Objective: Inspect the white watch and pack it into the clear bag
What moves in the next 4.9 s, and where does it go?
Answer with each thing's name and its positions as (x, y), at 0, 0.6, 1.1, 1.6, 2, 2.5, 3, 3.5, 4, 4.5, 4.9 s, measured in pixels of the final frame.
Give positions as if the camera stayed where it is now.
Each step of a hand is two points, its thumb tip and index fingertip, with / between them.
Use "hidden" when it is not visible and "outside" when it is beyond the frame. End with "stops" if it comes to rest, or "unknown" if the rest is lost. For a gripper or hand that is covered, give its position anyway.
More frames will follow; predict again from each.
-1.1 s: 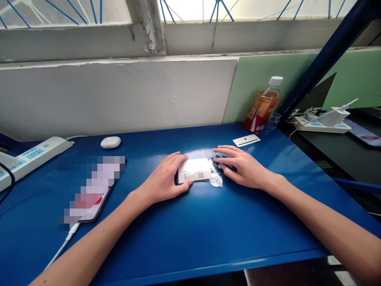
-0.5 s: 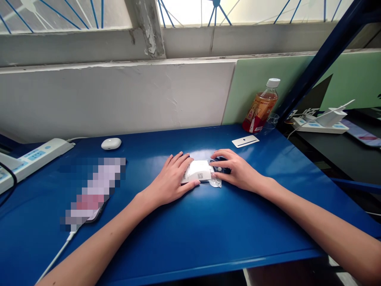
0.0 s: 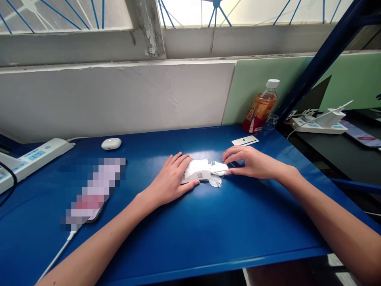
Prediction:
white wristwatch: (219, 168) (224, 168) (236, 156) (244, 152) (230, 155) (204, 142) (203, 149) (204, 146) (205, 146) stops
clear plastic bag with white card: (200, 171) (200, 170) (199, 171) (202, 170) (205, 170) (191, 166) stops
left hand: (198, 182)/(194, 162) (199, 181)/(195, 162) (199, 181)/(195, 162) (204, 164)/(197, 153) (206, 176)/(202, 160) (207, 169)/(213, 175) (210, 165)/(223, 175) (214, 166)/(228, 176) (210, 164)/(224, 176) (212, 163)/(225, 177) (214, 163)/(226, 177)
right hand: (227, 172)/(224, 169) (220, 174)/(216, 170) (229, 157)/(233, 156) (244, 130)/(240, 146) (230, 142)/(226, 147) (204, 131)/(198, 136) (205, 136)/(188, 137) (200, 137)/(187, 137) (204, 133)/(188, 136) (211, 125)/(188, 136) (211, 124)/(189, 139)

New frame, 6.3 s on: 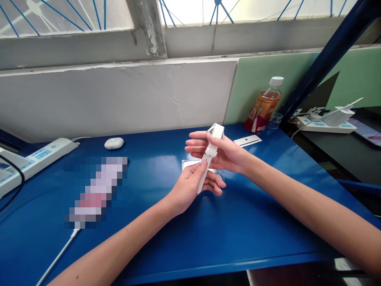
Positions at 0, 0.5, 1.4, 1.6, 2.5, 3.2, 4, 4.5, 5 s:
white wristwatch: (213, 142) (211, 144) (209, 142) (207, 143) (209, 142) (216, 137) (208, 152) stops
left hand: (212, 158)/(223, 173) (224, 174)/(230, 178) (220, 167)/(225, 172) (220, 167)/(223, 172) (221, 167)/(226, 175) (198, 151)/(217, 162) (218, 167)/(223, 168) (217, 163)/(221, 171) (216, 161)/(218, 171)
right hand: (206, 134)/(193, 135) (204, 134)/(189, 132) (208, 139)/(191, 138) (211, 123)/(189, 142) (204, 148)/(189, 138) (218, 118)/(214, 124) (200, 141)/(190, 143) (215, 120)/(191, 132) (216, 119)/(190, 139)

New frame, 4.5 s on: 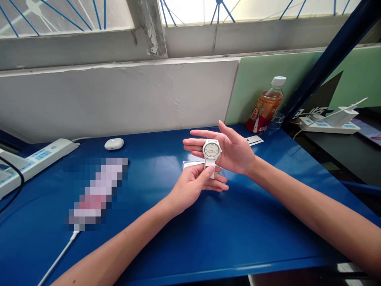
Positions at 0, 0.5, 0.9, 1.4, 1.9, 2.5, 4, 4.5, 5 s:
white wristwatch: (211, 153) (210, 153) (210, 154) (210, 154) (195, 144) (218, 168) stops
clear plastic bag with white card: (192, 164) (192, 164) (192, 164) (192, 164) (192, 164) (211, 176) (205, 169) stops
left hand: (219, 164)/(223, 172) (218, 163)/(219, 172) (218, 164)/(222, 174) (216, 166)/(227, 174) (200, 156)/(203, 157) (207, 177)/(217, 165) (206, 178)/(204, 163) stops
right hand: (217, 120)/(192, 133) (218, 120)/(191, 140) (216, 122)/(191, 141) (210, 124)/(189, 141) (230, 145)/(219, 141) (220, 169)/(214, 166) (232, 167)/(222, 161) (228, 168)/(221, 168) (226, 167)/(218, 168)

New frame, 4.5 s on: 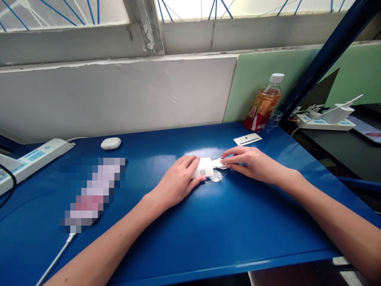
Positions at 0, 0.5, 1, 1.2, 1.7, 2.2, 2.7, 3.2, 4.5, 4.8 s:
right hand: (227, 166)/(220, 166) (225, 165)/(217, 167) (227, 167)/(224, 166) (223, 170)/(221, 170) (222, 169)/(221, 171) (222, 169)/(216, 170) (224, 176)/(213, 169) (227, 160)/(225, 167) (212, 188)/(213, 166) (214, 181)/(213, 166)

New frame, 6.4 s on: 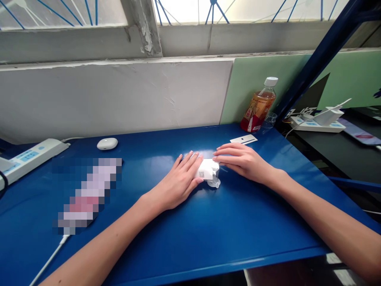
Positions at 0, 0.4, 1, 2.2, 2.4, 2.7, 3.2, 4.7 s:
white wristwatch: hidden (219, 159) (214, 174) (210, 171) stops
clear plastic bag with white card: (207, 170) (212, 165) (214, 183) (210, 177) stops
left hand: (203, 179)/(205, 159) (189, 162)/(195, 148) (211, 195)/(212, 167) (210, 197)/(199, 159) (207, 199)/(200, 159) (206, 199)/(198, 158) (208, 201)/(202, 157) (208, 200)/(202, 159)
right hand: (223, 164)/(214, 163) (229, 150)/(226, 153) (218, 160)/(217, 163) (220, 194)/(211, 158) (223, 197)/(213, 156) stops

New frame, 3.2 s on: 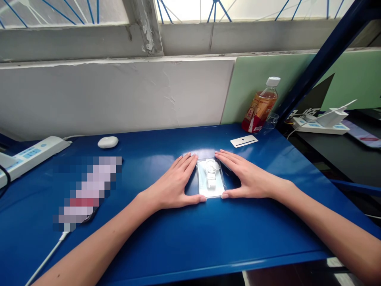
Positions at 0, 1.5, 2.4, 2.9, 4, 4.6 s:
clear plastic bag with white card: (210, 178) (210, 178) (206, 168) (206, 170) stops
left hand: (207, 201)/(201, 158) (207, 201)/(201, 159) (194, 172)/(196, 158) (201, 187)/(198, 162) (197, 187)/(193, 158) (197, 191)/(191, 161)
right hand: (224, 198)/(215, 155) (224, 197)/(215, 158) (224, 173)/(219, 161) (225, 181)/(216, 157) (224, 183)/(217, 158) (224, 187)/(216, 158)

